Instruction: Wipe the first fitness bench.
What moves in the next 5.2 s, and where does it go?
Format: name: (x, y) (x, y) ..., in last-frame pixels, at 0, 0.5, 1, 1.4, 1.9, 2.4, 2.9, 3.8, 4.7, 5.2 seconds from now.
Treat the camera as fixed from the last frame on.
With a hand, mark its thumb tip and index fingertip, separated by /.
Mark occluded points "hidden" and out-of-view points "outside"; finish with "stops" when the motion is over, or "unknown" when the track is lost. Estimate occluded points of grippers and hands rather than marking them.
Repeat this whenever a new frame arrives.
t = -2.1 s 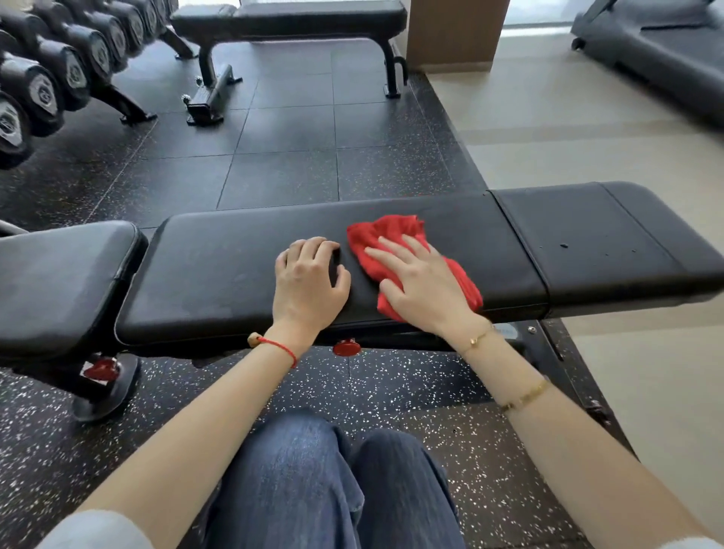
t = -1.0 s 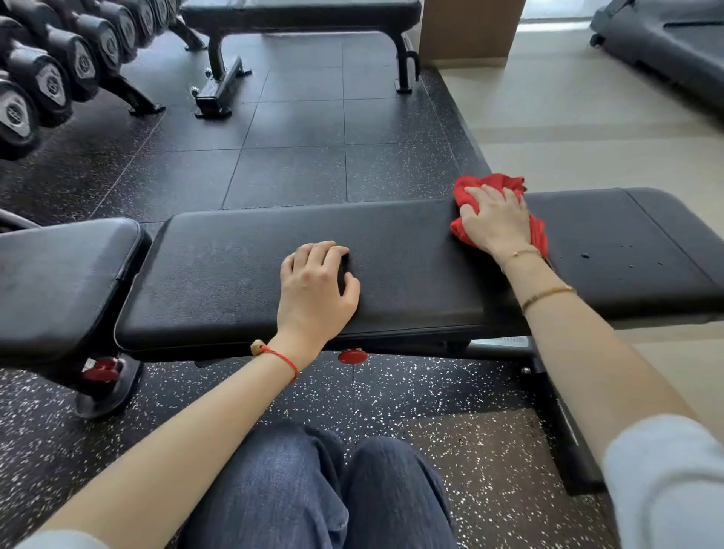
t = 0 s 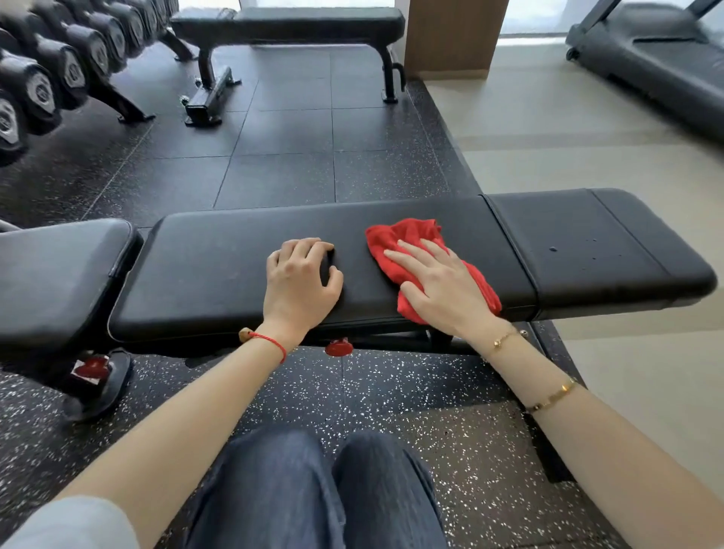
red cleaning cloth: (430, 269) (417, 236) (449, 236) (426, 264) (558, 255) (550, 248) (536, 220) (597, 257) (561, 249) (601, 224)
left hand: (330, 268)/(327, 252) (330, 268)/(326, 249) (330, 269)/(325, 252) (328, 268)/(324, 250) (478, 252)/(465, 232) (480, 260)/(469, 243) (475, 262)/(469, 242) stops
right hand: (405, 283)/(388, 254) (389, 240)/(383, 216) (424, 236)/(422, 214) (406, 273)/(389, 249) (539, 259)/(522, 234) (534, 259)/(511, 236) (513, 226)/(497, 204) (576, 268)/(557, 239) (535, 258)/(518, 229) (580, 228)/(567, 206)

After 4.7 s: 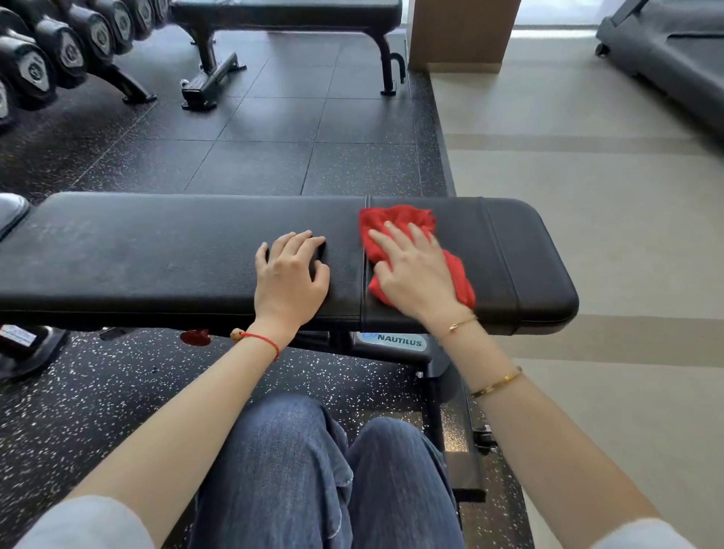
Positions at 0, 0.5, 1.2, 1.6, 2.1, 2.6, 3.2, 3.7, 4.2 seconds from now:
red cleaning cloth: (412, 257) (475, 234) (490, 236) (540, 265) (486, 272) (481, 236) (475, 296) (493, 289) (507, 279)
right hand: (379, 264)/(372, 232) (449, 236)/(446, 212) (465, 238)/(463, 212) (518, 263)/(514, 237) (460, 280)/(446, 249) (454, 231)/(444, 213) (442, 294)/(446, 267) (466, 296)/(471, 266) (485, 276)/(485, 248)

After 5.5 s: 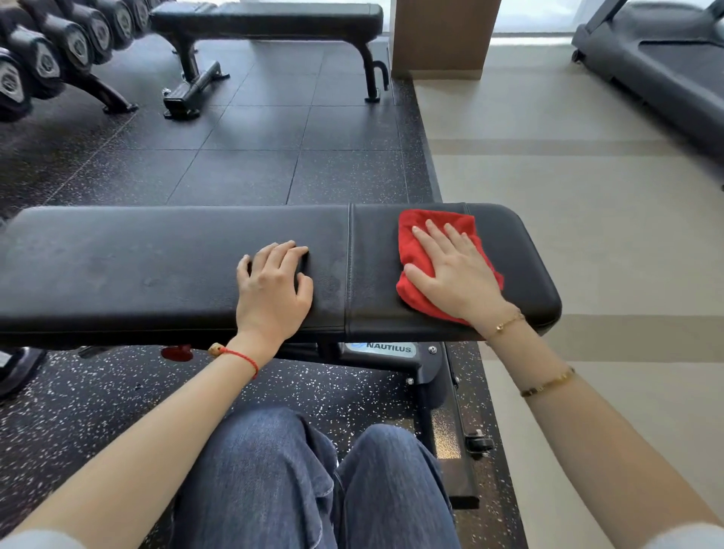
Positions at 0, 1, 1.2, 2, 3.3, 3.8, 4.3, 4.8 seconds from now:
red cleaning cloth: (445, 264) (387, 254) (435, 248) (428, 239) (480, 261) (463, 271) (379, 261) (317, 263)
left hand: (298, 275)/(300, 252) (296, 275)/(301, 253) (296, 275)/(301, 252) (299, 274)/(302, 252) (299, 274)/(303, 253) (299, 273)/(305, 254) (238, 276)/(242, 246) (169, 270)/(177, 248)
right hand: (409, 266)/(418, 227) (347, 270)/(346, 229) (403, 253)/(405, 219) (399, 233)/(399, 208) (458, 259)/(449, 232) (435, 262)/(430, 234) (350, 253)/(352, 228) (291, 253)/(297, 226)

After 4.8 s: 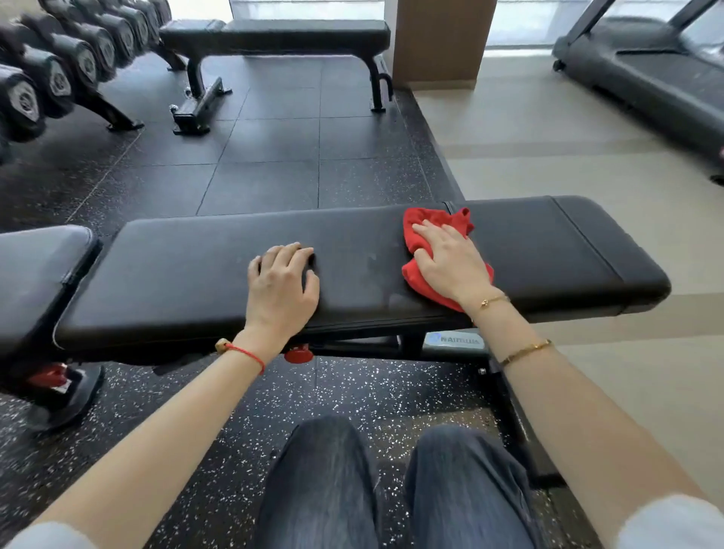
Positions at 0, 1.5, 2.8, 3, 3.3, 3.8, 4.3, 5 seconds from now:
red cleaning cloth: (443, 257) (336, 242) (310, 262) (332, 277) (408, 251) (421, 275) (349, 259) (334, 247)
left hand: (307, 272)/(308, 252) (208, 278)/(214, 259) (191, 281)/(196, 262) (191, 281)/(196, 262) (191, 282)/(196, 262) (259, 273)/(265, 257) (265, 278)/(270, 260) (265, 278)/(262, 259)
right hand: (420, 249)/(417, 224) (309, 243)/(303, 217) (281, 267)/(272, 238) (315, 285)/(299, 252) (380, 247)/(383, 222) (398, 271)/(393, 243) (330, 265)/(317, 238) (313, 249)/(302, 225)

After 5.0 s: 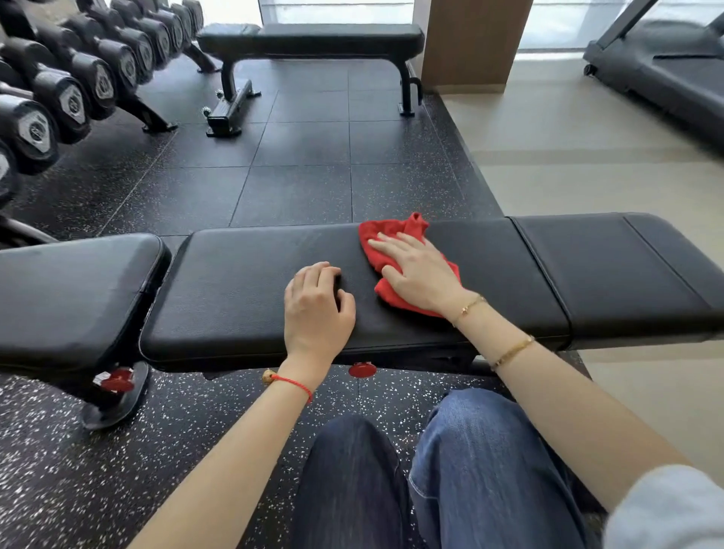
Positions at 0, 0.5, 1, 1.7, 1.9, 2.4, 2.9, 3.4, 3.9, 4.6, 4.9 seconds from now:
red cleaning cloth: (406, 264) (471, 242) (483, 291) (404, 279) (370, 244) (368, 263) (327, 296) (385, 262) (433, 279) (431, 284) (437, 273)
left hand: (340, 294)/(336, 275) (341, 293)/(337, 276) (340, 293)/(337, 276) (252, 299)/(254, 283) (240, 300)/(243, 283) (239, 301)/(237, 282) (240, 301)/(239, 282) (287, 291)/(293, 273) (346, 284)/(350, 269) (339, 288)/(342, 270) (345, 285)/(348, 268)
right hand: (385, 266)/(372, 241) (445, 231)/(444, 215) (467, 294)/(456, 262) (393, 283)/(373, 256) (342, 243)/(335, 222) (350, 265)/(336, 241) (314, 312)/(292, 283) (361, 264)/(347, 238) (405, 284)/(399, 248) (419, 270)/(446, 261) (424, 266)/(444, 255)

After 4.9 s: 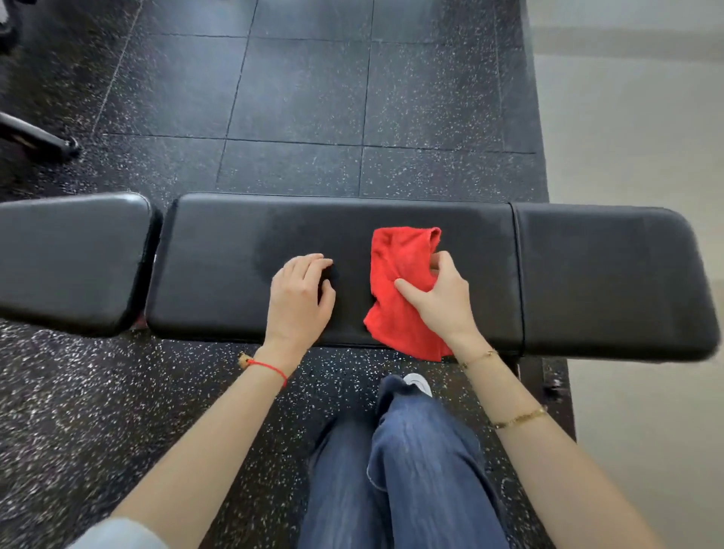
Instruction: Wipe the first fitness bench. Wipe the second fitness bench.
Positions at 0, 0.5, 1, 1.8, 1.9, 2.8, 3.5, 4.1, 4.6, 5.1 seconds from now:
red cleaning cloth: (407, 291) outside hidden hidden hidden outside outside outside outside outside
left hand: (321, 287)/(326, 267) (260, 451)/(285, 399) unknown
right hand: (396, 282)/(419, 270) (620, 545)/(658, 443) unknown

